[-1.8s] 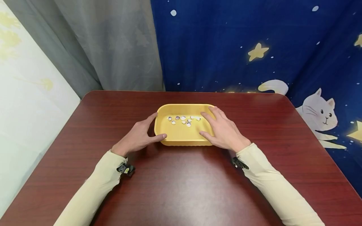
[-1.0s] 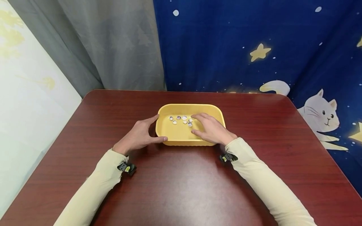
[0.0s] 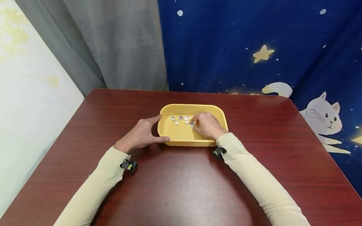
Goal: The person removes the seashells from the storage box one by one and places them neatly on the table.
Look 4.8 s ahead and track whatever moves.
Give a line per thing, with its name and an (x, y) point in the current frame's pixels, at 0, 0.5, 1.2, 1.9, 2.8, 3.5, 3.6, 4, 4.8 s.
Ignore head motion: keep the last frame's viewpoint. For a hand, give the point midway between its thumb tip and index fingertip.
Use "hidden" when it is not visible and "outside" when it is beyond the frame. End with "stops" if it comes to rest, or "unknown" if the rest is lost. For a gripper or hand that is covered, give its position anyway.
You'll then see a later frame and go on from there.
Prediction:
white and purple seashell: (192, 126) (192, 126) (193, 127) (195, 127) (195, 133) (190, 139) (189, 140) (185, 144) (176, 156)
right hand: (190, 125) (189, 126) (190, 129) (191, 127) (192, 133) (185, 140) (185, 141) (180, 146) (172, 158)

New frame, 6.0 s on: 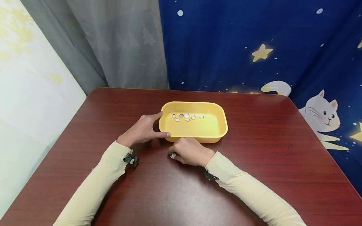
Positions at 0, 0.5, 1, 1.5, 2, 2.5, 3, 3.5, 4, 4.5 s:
right hand: (169, 157) (170, 158) (177, 147) (183, 130) (185, 118) (186, 110) (183, 113) (184, 116) stops

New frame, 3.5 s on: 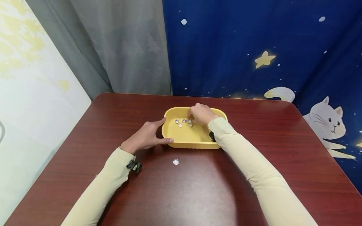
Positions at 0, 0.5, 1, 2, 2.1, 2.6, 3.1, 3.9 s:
larger white seashell: (189, 121) (190, 122) (189, 122) (191, 120) (191, 119) (192, 118) (194, 126) (193, 140)
right hand: (187, 121) (186, 122) (187, 122) (189, 119) (190, 118) (188, 119) (190, 126) (191, 141)

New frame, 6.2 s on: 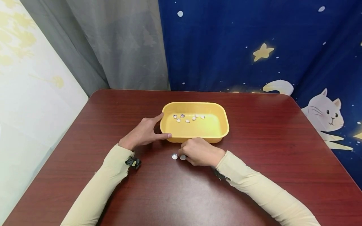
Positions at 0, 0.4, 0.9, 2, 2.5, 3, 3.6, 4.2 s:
right hand: (180, 158) (178, 158) (178, 158) (178, 158) (179, 158) (185, 154) (188, 140) (190, 124)

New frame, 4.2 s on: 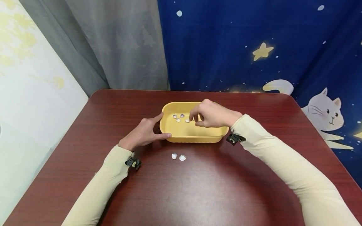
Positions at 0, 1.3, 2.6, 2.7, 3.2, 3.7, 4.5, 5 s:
small white seashell: hidden hidden (196, 116) (196, 116) (197, 114) (197, 117) (198, 126) (198, 133)
right hand: (190, 124) (190, 116) (192, 119) (191, 119) (194, 114) (194, 117) (195, 128) (195, 135)

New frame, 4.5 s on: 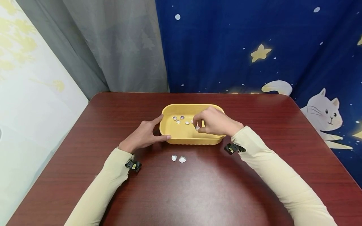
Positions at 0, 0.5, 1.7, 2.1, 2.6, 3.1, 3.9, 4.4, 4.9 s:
small white seashell: (197, 127) (197, 135) (194, 150) (193, 156) (191, 157) stops
right hand: (194, 129) (194, 136) (191, 151) (191, 157) (187, 159) (186, 159) (191, 158) (193, 150) (192, 140)

